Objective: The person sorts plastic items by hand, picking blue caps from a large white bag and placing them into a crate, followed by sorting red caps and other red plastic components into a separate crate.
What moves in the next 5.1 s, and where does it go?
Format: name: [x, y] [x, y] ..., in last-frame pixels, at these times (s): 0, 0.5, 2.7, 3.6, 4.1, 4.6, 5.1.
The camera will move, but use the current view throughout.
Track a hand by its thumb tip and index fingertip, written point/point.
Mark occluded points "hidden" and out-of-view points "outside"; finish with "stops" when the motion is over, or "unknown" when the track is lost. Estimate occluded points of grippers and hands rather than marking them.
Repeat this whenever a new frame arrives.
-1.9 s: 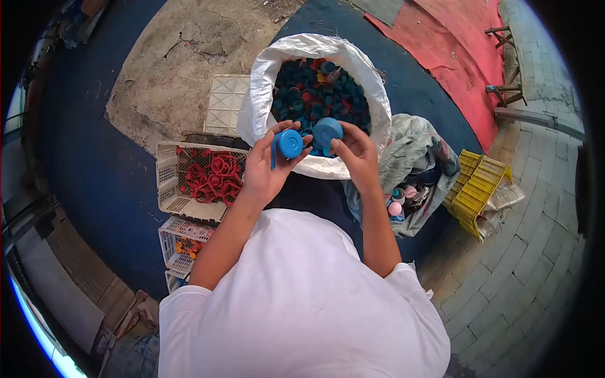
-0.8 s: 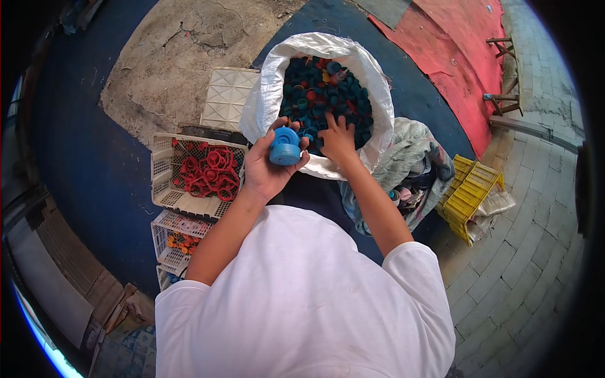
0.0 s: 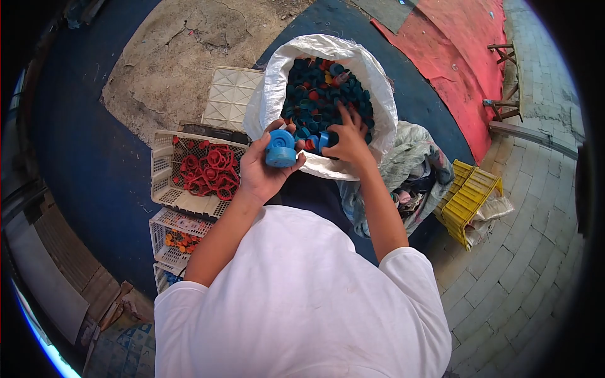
bunch of blue plastic caps: [281, 149] [285, 147] hidden [286, 153] [286, 150] [304, 130] [313, 127]
bright blue plastic caps: hidden hidden hidden hidden [325, 132] [350, 123] [335, 115]
right hand: [328, 151]/[332, 134] [333, 150]/[340, 135] [332, 143]/[340, 140] [310, 154]/[315, 140] [320, 139]/[327, 134] [369, 118]/[355, 116] [360, 113]/[340, 104]

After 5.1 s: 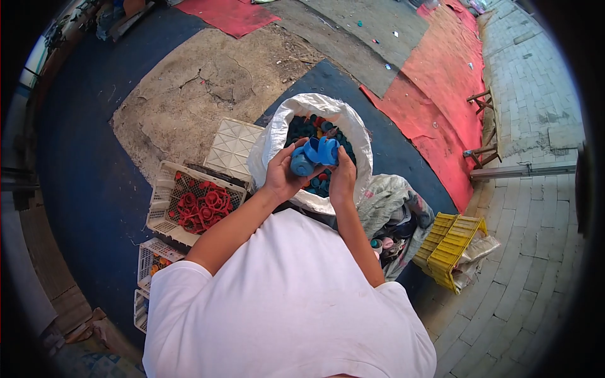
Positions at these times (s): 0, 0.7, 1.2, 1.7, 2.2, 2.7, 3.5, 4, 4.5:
bunch of blue plastic caps: [307, 159] [305, 161] [304, 167] [273, 206] [229, 269] [221, 346] [177, 363] [150, 347] hidden
left hand: [291, 143]/[307, 138] [282, 144]/[304, 138] [281, 150]/[300, 138] [248, 198]/[262, 183] [208, 278]/[210, 262] [209, 354]/[206, 346] [173, 371]/[168, 361] [146, 352]/[144, 345] [151, 354]/[153, 342]
right hand: [343, 149]/[328, 144] [326, 155]/[327, 136] [335, 156]/[328, 134] [296, 190]/[285, 172] [235, 254]/[223, 239] [215, 336]/[208, 329] [168, 355]/[166, 350] [142, 338]/[142, 336] [149, 335]/[154, 327]

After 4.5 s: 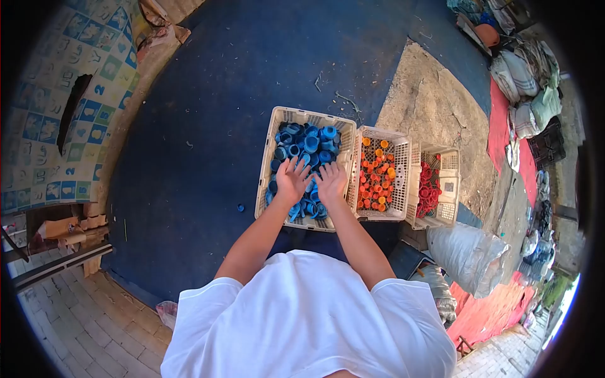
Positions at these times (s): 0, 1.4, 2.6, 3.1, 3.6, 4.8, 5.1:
left hand: [287, 158]/[298, 156] [326, 204]/[333, 205] [463, 276]/[464, 279] [487, 269]/[485, 264] [498, 272]/[500, 267] stops
right hand: [340, 162]/[333, 161] [376, 239]/[372, 233] [444, 310]/[444, 306] [482, 302]/[484, 301] [482, 280]/[483, 280] [481, 258]/[485, 258] [488, 263]/[489, 263]

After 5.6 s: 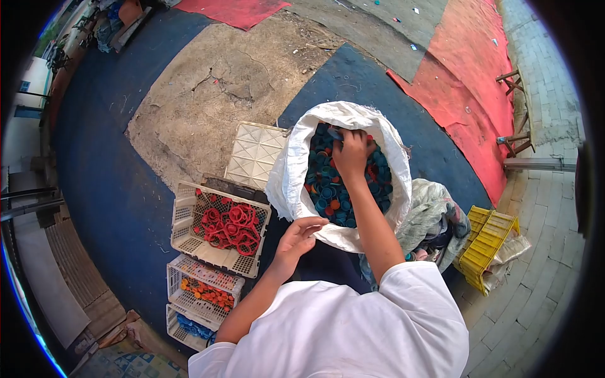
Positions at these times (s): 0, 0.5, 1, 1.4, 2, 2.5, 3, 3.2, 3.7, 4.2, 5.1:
blue cap with strap: [336, 134] [344, 149] [352, 165] [360, 181] [350, 220] [328, 217] [313, 217] [309, 214] [313, 213] [312, 215] [310, 223]
left hand: [314, 242]/[322, 224] [320, 243]/[330, 217] [313, 238]/[323, 220] [313, 216]/[319, 198] [342, 192]/[358, 192] [319, 198]/[345, 194] [303, 197]/[324, 192] [298, 195]/[319, 188] [303, 193]/[324, 185] [303, 196]/[324, 187] [302, 204]/[323, 196]
right hand: [338, 140]/[340, 131] [315, 139]/[319, 134] [314, 138]/[319, 137] [360, 182]/[359, 180] [361, 236]/[360, 219] [337, 230]/[342, 208] [364, 175]/[363, 167] [332, 152]/[333, 146] [310, 142]/[311, 123] [315, 142]/[315, 128] [330, 143]/[327, 134]

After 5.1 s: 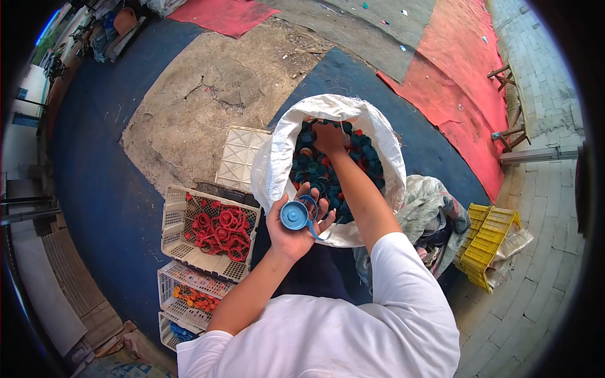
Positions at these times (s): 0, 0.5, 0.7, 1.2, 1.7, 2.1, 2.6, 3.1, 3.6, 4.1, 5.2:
blue cap with strap: [294, 215] [293, 217] [294, 217] [293, 226] [305, 217] [312, 220] [314, 218] [327, 222] [334, 241] [308, 288] outside
pair of blue caps with strap: hidden hidden [319, 127] [353, 174] [380, 259] [362, 246] [354, 275] [356, 278] [371, 315] [347, 343] outside
left hand: [285, 195]/[306, 186] [284, 197]/[305, 188] [285, 197]/[307, 188] [283, 206]/[305, 197] [284, 198]/[315, 187] [293, 196]/[329, 185] [289, 197]/[329, 186] [302, 201]/[336, 187] [311, 231]/[345, 212] [283, 285]/[308, 268] outside
right hand: [318, 140]/[314, 130] [313, 140]/[316, 129] [318, 138]/[325, 123] [353, 170]/[346, 170] [381, 219]/[369, 217] [369, 214]/[362, 203] [328, 250]/[321, 229] [383, 219]/[374, 183] [391, 234]/[373, 192] [362, 270]/[339, 236] outside/[227, 371]

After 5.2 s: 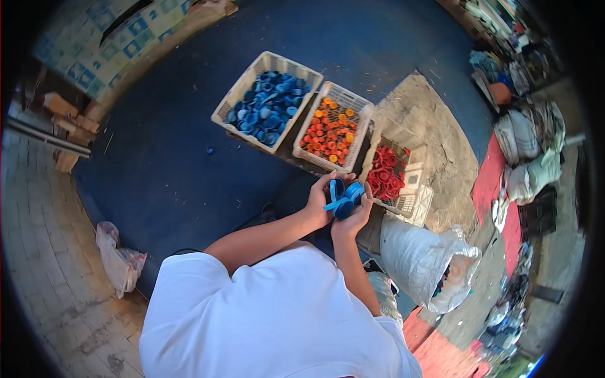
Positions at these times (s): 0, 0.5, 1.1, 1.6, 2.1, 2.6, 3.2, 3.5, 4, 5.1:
blue cap with strap: [337, 190] [263, 148] [258, 90] hidden hidden hidden hidden hidden hidden hidden
pair of blue caps with strap: [348, 200] [262, 143] [265, 77] [253, 55] [253, 55] hidden hidden hidden hidden hidden
left hand: [333, 172]/[347, 176] [253, 134]/[270, 132] [251, 83]/[264, 81] [246, 79]/[260, 86] [241, 72]/[254, 81] [233, 72]/[243, 77] [276, 83]/[289, 91] [306, 97]/[325, 121] [392, 213]/[396, 236] [448, 250]/[444, 255]
right hand: [367, 196]/[366, 183] [287, 141]/[291, 134] [272, 87]/[280, 91] [273, 83]/[271, 86] [272, 77]/[282, 85] [264, 80]/[269, 82] [253, 80]/[275, 74] [321, 140]/[328, 138] [381, 259]/[382, 247] [433, 290]/[433, 287]

